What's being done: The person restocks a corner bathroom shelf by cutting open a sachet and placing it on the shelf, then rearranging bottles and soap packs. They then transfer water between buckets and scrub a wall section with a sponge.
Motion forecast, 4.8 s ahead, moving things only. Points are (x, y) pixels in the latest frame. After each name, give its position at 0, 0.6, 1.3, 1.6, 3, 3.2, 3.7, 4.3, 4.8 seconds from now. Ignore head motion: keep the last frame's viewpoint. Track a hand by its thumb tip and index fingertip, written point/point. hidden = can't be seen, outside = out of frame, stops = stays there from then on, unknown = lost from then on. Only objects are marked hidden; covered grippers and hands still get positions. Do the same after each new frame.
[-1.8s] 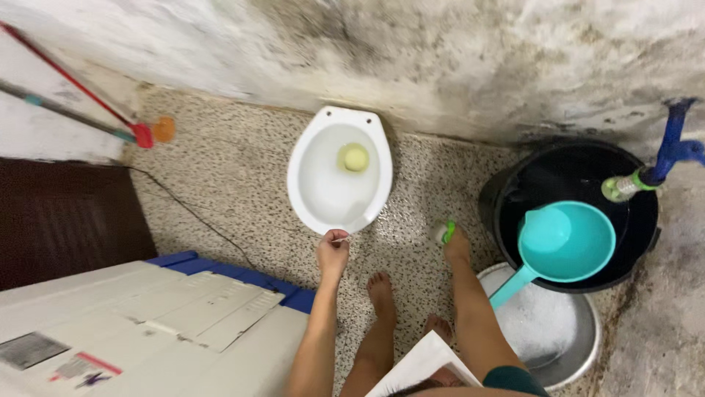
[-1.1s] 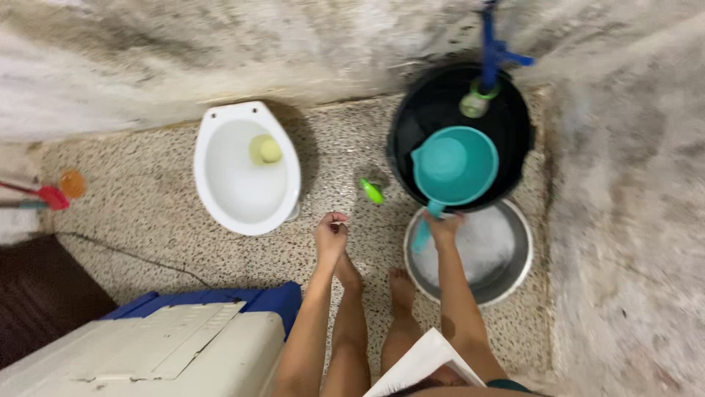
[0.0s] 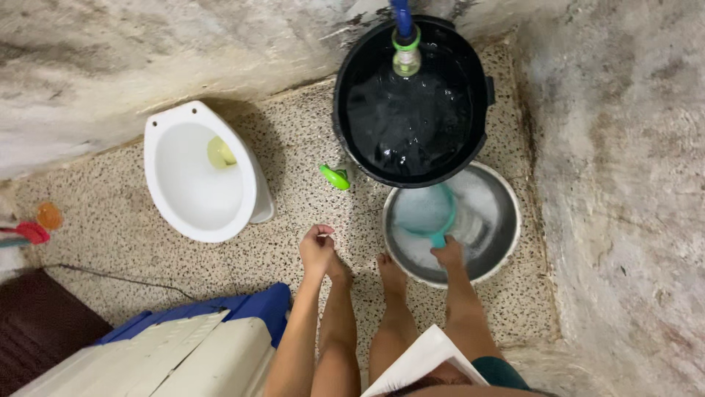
teal plastic water dipper: (426, 211) (305, 248) (127, 321) (108, 322) outside outside outside outside outside
green hand scrub brush: hidden hidden (108, 246) (108, 246) outside outside outside outside outside
left hand: (327, 238)/(330, 231) (277, 262)/(251, 265) (174, 322)/(182, 308) (145, 335)/(155, 324) outside outside outside outside outside
right hand: (429, 247)/(441, 236) (351, 291)/(349, 271) (191, 343)/(174, 325) (169, 240)/(167, 238) outside outside outside outside outside

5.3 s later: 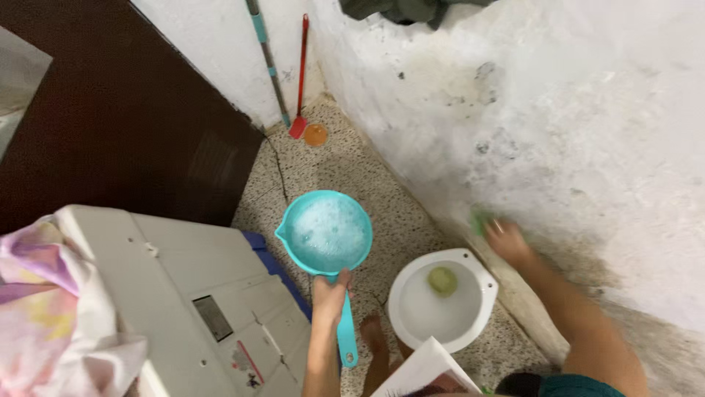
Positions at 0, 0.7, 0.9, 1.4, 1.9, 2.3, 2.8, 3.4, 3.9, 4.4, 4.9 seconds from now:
teal plastic water dipper: (326, 235) (317, 245) (315, 244) (330, 252) (331, 243) (317, 237) (325, 237) (336, 210) (339, 163) (299, 180) (277, 191)
green hand scrub brush: (484, 224) (451, 199) (456, 219) (452, 230) (456, 240) (414, 196) (402, 168) (423, 171) (411, 141) (422, 122) (390, 98)
left hand: (348, 272)/(350, 278) (339, 275)/(340, 282) (337, 276)/(338, 278) (345, 286)/(346, 293) (343, 277)/(343, 288) (331, 269)/(331, 276) (338, 269)/(336, 279) (351, 242)/(349, 246) (355, 202)/(352, 198) (317, 216)/(319, 223) (301, 223)/(303, 226)
right hand: (489, 226)/(473, 207) (469, 207)/(456, 197) (464, 229)/(451, 217) (467, 243)/(447, 229) (456, 247)/(439, 234) (431, 220)/(416, 208) (414, 186)/(407, 174) (440, 185)/(427, 172) (417, 154)/(412, 140) (438, 139)/(423, 127) (409, 119)/(400, 106)

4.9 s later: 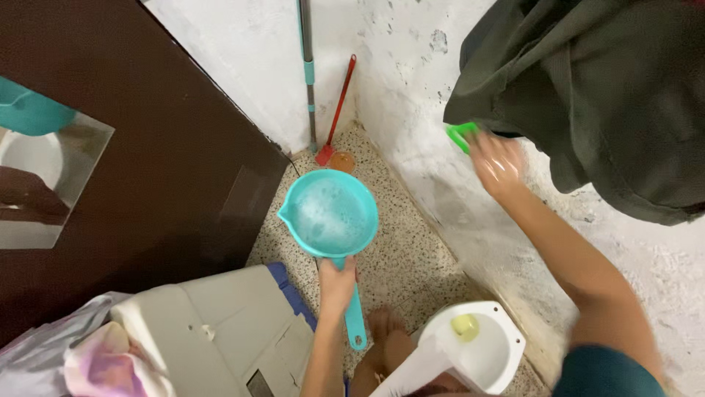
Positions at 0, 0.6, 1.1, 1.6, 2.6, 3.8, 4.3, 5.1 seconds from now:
teal plastic water dipper: (331, 216) (325, 219) (324, 220) (339, 215) (362, 137) (340, 115) (337, 115) (292, 33)
green hand scrub brush: (466, 137) (446, 133) (427, 152) (411, 147) hidden (412, 205) (404, 53) outside
left hand: (350, 254)/(351, 257) (349, 251)/(344, 245) (351, 254)/(352, 257) (358, 253)/(344, 251) (361, 179)/(357, 172) (341, 146)/(344, 152) (343, 146)/(346, 150) (313, 63)/(307, 50)
right hand: (480, 160)/(473, 145) (458, 146)/(454, 140) (443, 167)/(438, 162) (427, 167)/(413, 155) (406, 203)/(403, 193) (426, 224)/(423, 208) (444, 65)/(446, 48) (381, 61)/(379, 37)

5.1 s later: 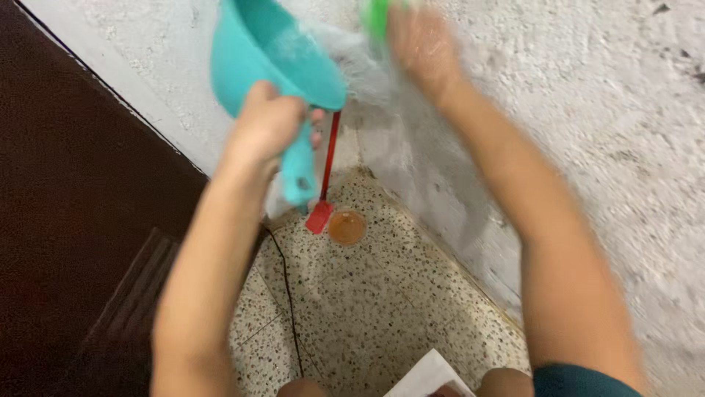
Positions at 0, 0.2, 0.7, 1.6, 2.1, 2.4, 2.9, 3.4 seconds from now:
teal plastic water dipper: (275, 68) (266, 105) (337, 203) (319, 191) (320, 188) (317, 189) (307, 186) (290, 191)
green hand scrub brush: (380, 18) hidden hidden (396, 139) (397, 169) (381, 137) (360, 164) (383, 198)
left hand: (307, 106)/(297, 92) (272, 145)/(277, 130) (343, 220)/(346, 211) (329, 213)/(328, 208) (330, 212)/(312, 200) (328, 213)/(313, 204) (319, 209)/(300, 201) (308, 210)/(290, 208)
right hand: (385, 107)/(380, 80) (387, 63)/(386, 33) (397, 32)/(396, 15) (408, 155)/(406, 140) (402, 182)/(405, 164) (379, 169)/(384, 145) (373, 177)/(373, 154) (353, 147)/(364, 129)

